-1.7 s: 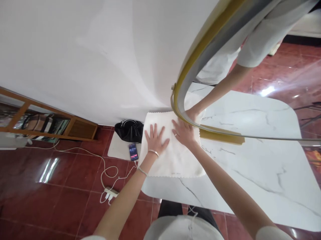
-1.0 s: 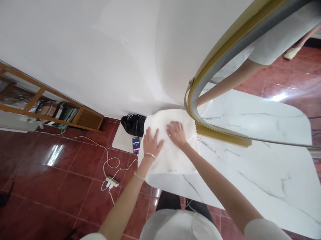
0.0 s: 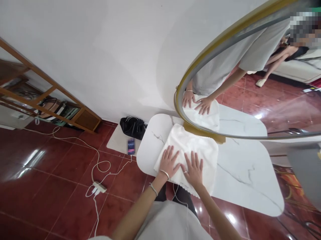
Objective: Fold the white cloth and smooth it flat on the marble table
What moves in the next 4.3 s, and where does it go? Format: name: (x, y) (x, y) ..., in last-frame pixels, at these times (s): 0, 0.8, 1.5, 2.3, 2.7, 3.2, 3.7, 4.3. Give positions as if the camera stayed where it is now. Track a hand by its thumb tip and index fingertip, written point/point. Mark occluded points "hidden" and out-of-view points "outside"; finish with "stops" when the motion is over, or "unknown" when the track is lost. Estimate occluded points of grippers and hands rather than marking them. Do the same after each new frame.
white cloth: (188, 157) (171, 158) (201, 161) (204, 167) (246, 158) (305, 62) (291, 71) (289, 66)
left hand: (180, 164)/(179, 151) (164, 165)/(163, 153) (191, 160)/(190, 151) (200, 160)/(213, 157) (261, 151)/(277, 159) outside outside (274, 13)/outside
right hand: (183, 164)/(185, 154) (169, 166)/(169, 155) (197, 166)/(201, 156) (186, 169)/(186, 161) (208, 160)/(208, 153) outside (293, 59)/outside (249, 56)/outside

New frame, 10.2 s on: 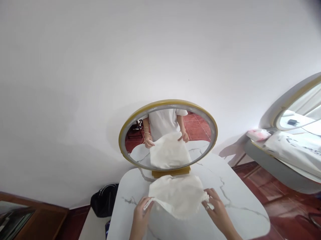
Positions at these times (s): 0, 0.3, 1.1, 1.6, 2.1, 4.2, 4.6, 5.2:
white cloth: (177, 195) (188, 200) (189, 214) (192, 207) (296, 217) (218, 191) (214, 180) (215, 180)
left hand: (154, 201)/(156, 200) (157, 202)/(154, 201) (158, 229)/(156, 236) (156, 227)/(155, 229) (213, 230)/(207, 234) (197, 167)/(193, 167) unknown
right hand: (203, 200)/(202, 207) (217, 201)/(214, 196) (220, 210)/(217, 206) (224, 198)/(225, 200) outside (211, 168)/(208, 159) (211, 159)/(209, 153) (221, 176)/(217, 164)

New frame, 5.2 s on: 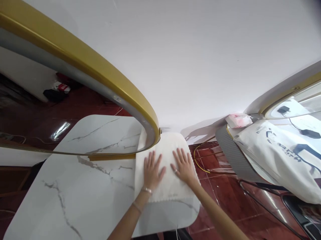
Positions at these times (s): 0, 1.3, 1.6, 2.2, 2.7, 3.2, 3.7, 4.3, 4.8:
white cloth: (165, 168) (165, 191) (154, 193) (127, 191) (96, 200) (109, 196) (79, 201) (61, 203) (82, 180)
left hand: (163, 167)/(162, 155) (132, 162)/(135, 160) (169, 169)/(171, 159) (153, 170)/(156, 159) (130, 170)/(130, 157) (143, 169)/(143, 155) (115, 173)/(116, 158) (79, 173)/(86, 164) (84, 159)/(82, 149)
right hand: (173, 164)/(173, 151) (176, 197)/(179, 183) (166, 198)/(167, 183) (138, 201)/(141, 184) (110, 206)/(114, 188) (114, 219)/(122, 193) unknown

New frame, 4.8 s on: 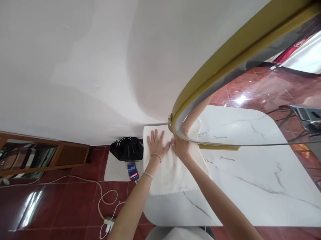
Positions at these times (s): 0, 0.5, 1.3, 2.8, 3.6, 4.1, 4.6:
white cloth: (173, 161) (179, 170) (170, 182) (172, 187) (221, 183) (240, 185) hidden
left hand: (169, 142)/(164, 132) (173, 156)/(171, 144) (153, 178)/(152, 166) (155, 180)/(156, 169) (193, 163)/(195, 159) (221, 174)/(226, 173) unknown
right hand: (172, 139)/(175, 132) (175, 148)/(175, 138) (159, 184)/(155, 172) (162, 195)/(158, 181) (208, 193)/(210, 177) (215, 196)/(209, 179) unknown

